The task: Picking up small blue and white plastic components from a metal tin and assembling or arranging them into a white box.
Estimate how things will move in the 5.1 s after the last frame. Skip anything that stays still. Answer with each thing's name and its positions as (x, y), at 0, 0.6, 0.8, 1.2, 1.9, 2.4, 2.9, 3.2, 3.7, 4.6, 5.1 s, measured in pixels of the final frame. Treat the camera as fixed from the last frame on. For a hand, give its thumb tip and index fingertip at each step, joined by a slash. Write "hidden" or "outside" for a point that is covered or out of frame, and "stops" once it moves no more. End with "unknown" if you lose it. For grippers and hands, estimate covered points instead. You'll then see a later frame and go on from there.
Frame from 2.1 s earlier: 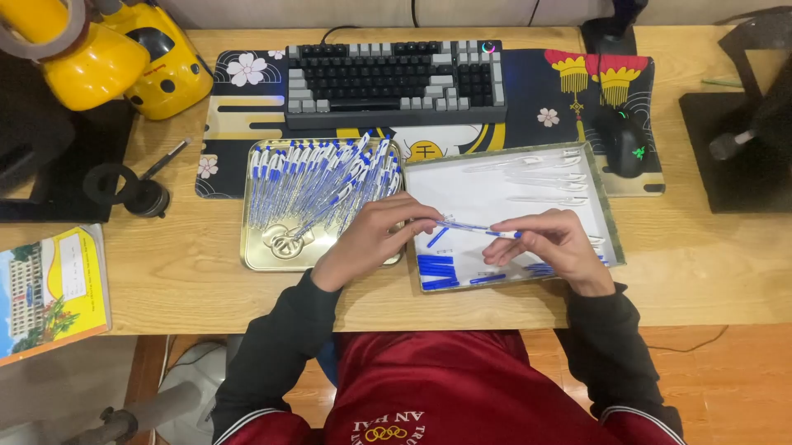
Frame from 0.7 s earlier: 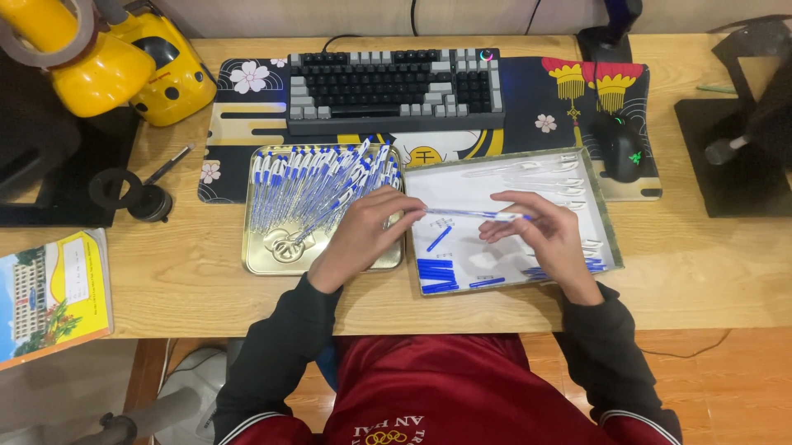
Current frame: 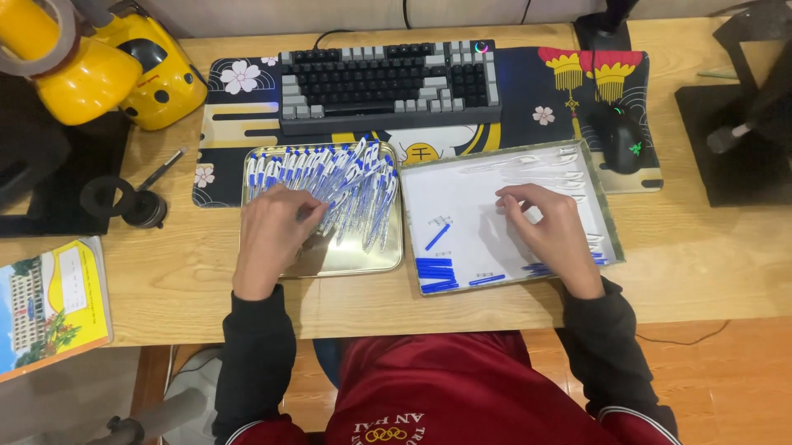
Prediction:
clear pen barrel with white clip: hidden hidden hidden (435, 240) (430, 218) (418, 193) (419, 196) (420, 196) (426, 202) (436, 207) (450, 224)
left hand: (325, 211)/(322, 212) (355, 219)/(351, 223) (353, 214)/(351, 217) (420, 254)/(428, 235) (396, 232)/(411, 217) (375, 206)/(384, 196) (378, 208)/(387, 195) (379, 209)/(388, 195) (385, 213)/(393, 201) (384, 215)/(396, 207) (402, 239)/(415, 229)
right hand: (507, 200)/(498, 195) (527, 203)/(522, 197) (526, 201)/(523, 194) (458, 249)/(444, 241) (464, 233)/(449, 218) (451, 250)/(430, 234) (456, 244)/(449, 235) (456, 243)/(450, 241) (467, 227)/(459, 219) (498, 201)/(494, 197) (490, 220)/(489, 211)

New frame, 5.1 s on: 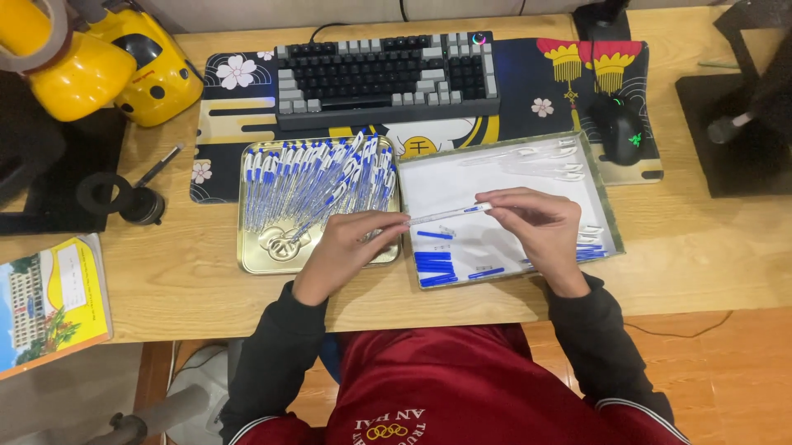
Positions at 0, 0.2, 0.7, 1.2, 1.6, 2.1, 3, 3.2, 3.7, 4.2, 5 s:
clear pen barrel with white clip: (448, 214) (446, 206) (441, 205) (441, 207) (442, 208) (440, 209) (439, 204) (440, 206) (437, 233) (441, 247) (451, 257)
bunch of clear pen barrels: hidden hidden (560, 227) (554, 206) (562, 201) stops
thin blue ink refill: hidden hidden hidden hidden hidden hidden (543, 250) (551, 222) (545, 251) (532, 255) (528, 263)
left hand: (400, 229)/(413, 220) (399, 232)/(412, 220) (398, 231)/(406, 216) (395, 229)/(403, 210) (396, 229)/(404, 210) (392, 229)/(400, 213) (391, 226)/(399, 209) (393, 227)/(401, 210) (399, 249)/(409, 240) (401, 264)/(409, 255) (404, 266)/(412, 259)
right hand: (488, 209)/(487, 201) (482, 216)/(485, 179) (539, 241)/(533, 225) (543, 215)/(539, 202) (544, 200)/(540, 189) (538, 265)/(529, 252) (531, 235)/(532, 227) (531, 218)/(535, 212) (530, 252)/(525, 239) (515, 253)/(508, 248) (505, 260)/(495, 253)

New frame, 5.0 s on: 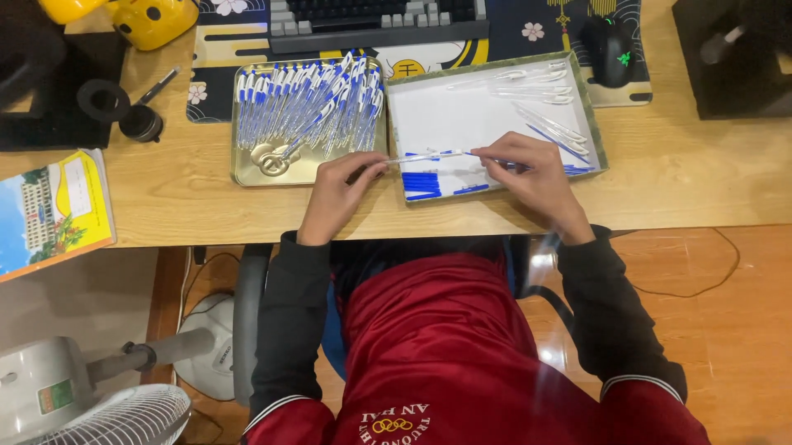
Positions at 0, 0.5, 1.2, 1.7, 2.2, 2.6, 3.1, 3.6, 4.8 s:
clear pen barrel with white clip: (428, 157) (437, 165) (423, 166) (391, 123) (400, 122) (399, 125) (400, 126) (401, 127) (422, 144)
thin blue ink refill: (502, 162) (477, 165) hidden hidden hidden hidden hidden hidden hidden
short blue plastic tube: hidden hidden hidden hidden hidden hidden (430, 178) (453, 136) (486, 123)
left hand: (382, 165)/(390, 159) (391, 169)/(399, 164) (394, 170)/(402, 163) (361, 140)/(370, 132) (370, 142)/(374, 134) (367, 143)/(372, 135) (368, 144)/(374, 136) (366, 144)/(374, 137) (383, 159)/(389, 151)
right hand: (480, 161)/(471, 154) (474, 167)/(466, 158) (454, 156)/(428, 143) (477, 156)/(469, 150) (437, 187)/(435, 176) (436, 195)/(435, 186) (435, 180)/(433, 174) (446, 152)/(454, 134) (459, 132)/(461, 124)

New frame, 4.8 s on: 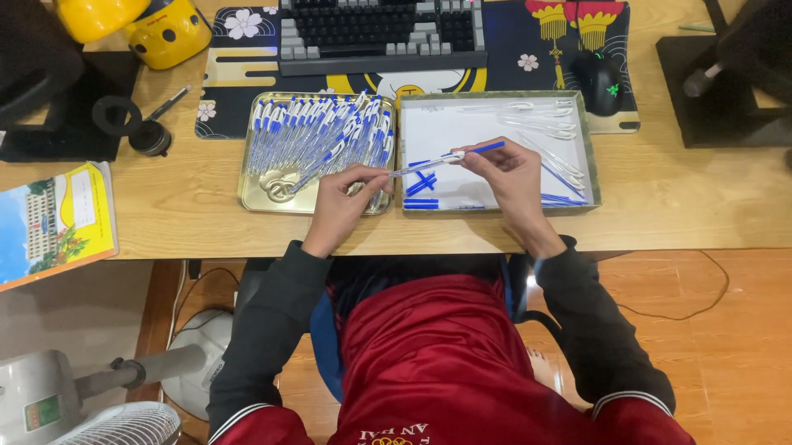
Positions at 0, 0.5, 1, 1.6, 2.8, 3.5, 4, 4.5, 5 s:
clear pen barrel with white clip: (426, 166) (432, 171) (432, 174) (432, 167) (431, 179) (436, 188) stops
left hand: (388, 179)/(394, 172) (396, 192)/(400, 183) (395, 192)/(399, 186) (390, 183)/(398, 178) (396, 192)/(400, 184) (399, 195)/(405, 188) (399, 197)/(405, 190) (400, 201)/(406, 192) (402, 203)/(406, 193)
right hand: (461, 156)/(463, 148) (457, 166)/(456, 146) (492, 150)/(470, 149) (496, 142)/(484, 136) (465, 165)/(445, 166) (472, 174)/(443, 176) (463, 176)/(443, 176) (442, 192)/(439, 186) (444, 192)/(438, 167)

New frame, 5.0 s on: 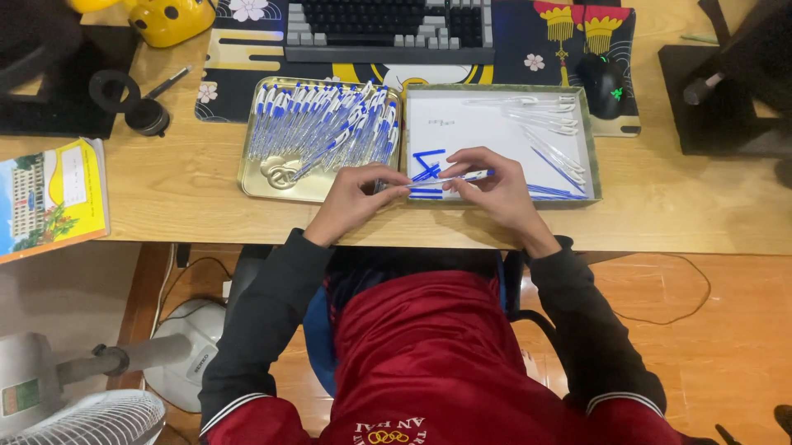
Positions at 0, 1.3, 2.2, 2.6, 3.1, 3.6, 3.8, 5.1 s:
clear pen barrel with white clip: (442, 180) (346, 137) hidden hidden hidden hidden hidden hidden
clear pen barrel with white clip: hidden hidden hidden (418, 193) (426, 171) (418, 148) (414, 138) (375, 86)
left hand: (408, 194)/(413, 184) (341, 154)/(340, 147) (354, 159)/(364, 148) (401, 206)/(409, 184) (386, 180)/(396, 171) (373, 153)/(379, 147) (372, 154)/(378, 144) (341, 117)/(344, 111)
right hand: (450, 185)/(446, 159) (529, 150)/(528, 136) (513, 146)/(514, 125) (429, 201)/(422, 194) (472, 145)/(453, 136) (437, 154)/(429, 137) (447, 150)/(444, 143) (456, 130)/(450, 126)

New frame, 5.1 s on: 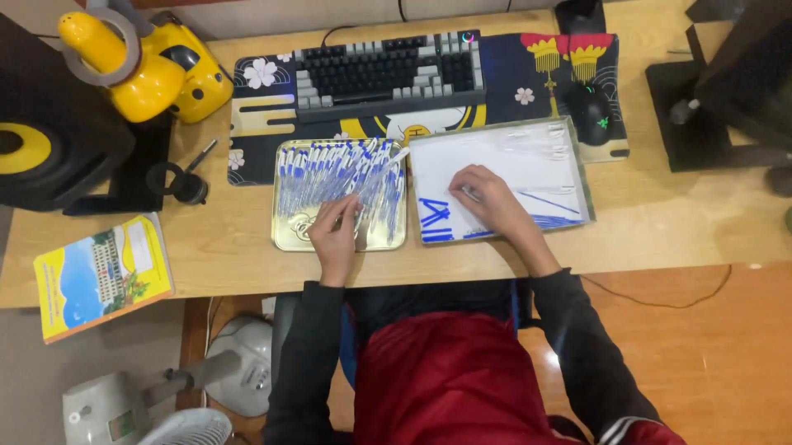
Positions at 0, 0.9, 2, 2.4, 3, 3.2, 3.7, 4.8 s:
clear pen barrel with white clip: (381, 172) (409, 224) (422, 222) (422, 224) (423, 231) (425, 230) (420, 221) (418, 223)
left hand: (356, 200)/(358, 196) (382, 244)/(385, 239) (385, 237)/(389, 233) (387, 237)/(390, 233) (395, 242)/(398, 237) (398, 243)/(399, 238) (390, 239)/(392, 236) (390, 240)/(393, 236)
right hand: (454, 194)/(449, 190) (447, 208)/(438, 199) (466, 207)/(456, 205) (463, 209)/(453, 207) (451, 233)/(442, 216) (450, 238)/(438, 221) (496, 213)/(490, 202) (526, 236)/(528, 230)

